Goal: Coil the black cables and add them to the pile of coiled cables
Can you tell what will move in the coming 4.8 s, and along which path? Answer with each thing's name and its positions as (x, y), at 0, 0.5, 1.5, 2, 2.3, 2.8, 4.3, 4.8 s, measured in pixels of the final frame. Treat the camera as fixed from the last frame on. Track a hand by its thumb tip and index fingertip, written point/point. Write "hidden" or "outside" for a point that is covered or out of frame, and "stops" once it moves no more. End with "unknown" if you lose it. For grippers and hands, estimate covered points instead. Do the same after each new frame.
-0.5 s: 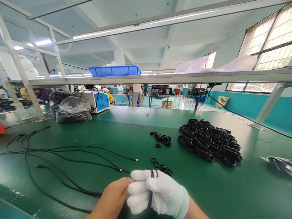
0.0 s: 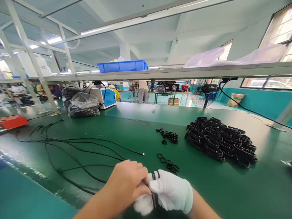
black cable: (155, 189) (158, 177) (153, 180) (153, 178) (149, 193) (150, 195) (162, 200) (150, 197)
left hand: (147, 184)/(145, 188) (133, 179)/(139, 182) unknown
right hand: (152, 184)/(142, 187) (163, 167)/(155, 166) (157, 168)/(148, 166) (147, 170)/(143, 169) (142, 191)/(134, 198) (147, 195)/(136, 204) unknown

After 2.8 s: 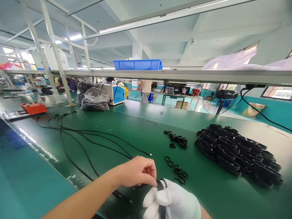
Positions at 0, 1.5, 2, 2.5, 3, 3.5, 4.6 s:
black cable: (162, 196) (175, 204) (164, 199) (163, 187) (161, 187) (157, 186) (165, 184)
left hand: (157, 187)/(154, 181) (164, 196)/(178, 190) (159, 188)/(173, 190) (159, 175)/(167, 185) (160, 178)/(157, 174) (149, 179)/(157, 178) (158, 158)/(164, 158)

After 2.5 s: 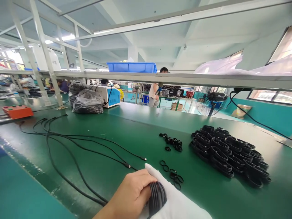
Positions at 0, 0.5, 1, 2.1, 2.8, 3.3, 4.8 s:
black cable: (156, 198) (155, 197) (151, 196) (159, 194) (171, 173) (171, 170) (163, 195)
bunch of black bands: (173, 174) (173, 174) (173, 174) (173, 174) (151, 165) (157, 176) (174, 174)
left hand: (152, 184)/(161, 195) (154, 186)/(151, 182) (143, 188)/(151, 187) (152, 164)/(158, 164) (148, 167)/(147, 171) (154, 176)/(154, 179) (148, 203)/(148, 211)
right hand: (147, 194)/(139, 175) (144, 213)/(138, 207) outside/(142, 215) outside/(153, 207) (161, 175)/(160, 168) (165, 171)/(166, 165) (157, 192)/(156, 185)

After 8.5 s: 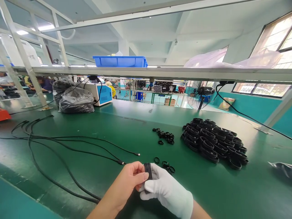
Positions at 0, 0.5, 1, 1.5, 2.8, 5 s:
black cable: (148, 174) (146, 180) (148, 176) (147, 182) (140, 179) hidden
left hand: (149, 173)/(145, 178) (138, 172)/(146, 171) (142, 176)/(144, 180) (140, 177)/(146, 163) (136, 165)/(143, 164) (139, 174)/(141, 174)
right hand: (144, 186)/(142, 172) (143, 200)/(137, 175) (147, 187)/(141, 172) (153, 177)/(136, 185) (146, 177)/(136, 175) (163, 151)/(164, 143)

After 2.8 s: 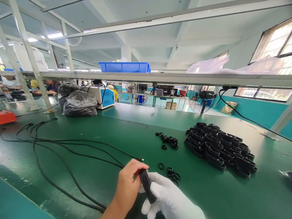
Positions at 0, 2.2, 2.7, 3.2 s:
black cable: (40, 170) (40, 170) outside (45, 217)
left hand: (141, 171)/(149, 170) (144, 181)/(146, 180) (88, 216)/(94, 207) (138, 199)/(141, 198)
right hand: (153, 184)/(142, 181) (169, 157)/(170, 148) unknown

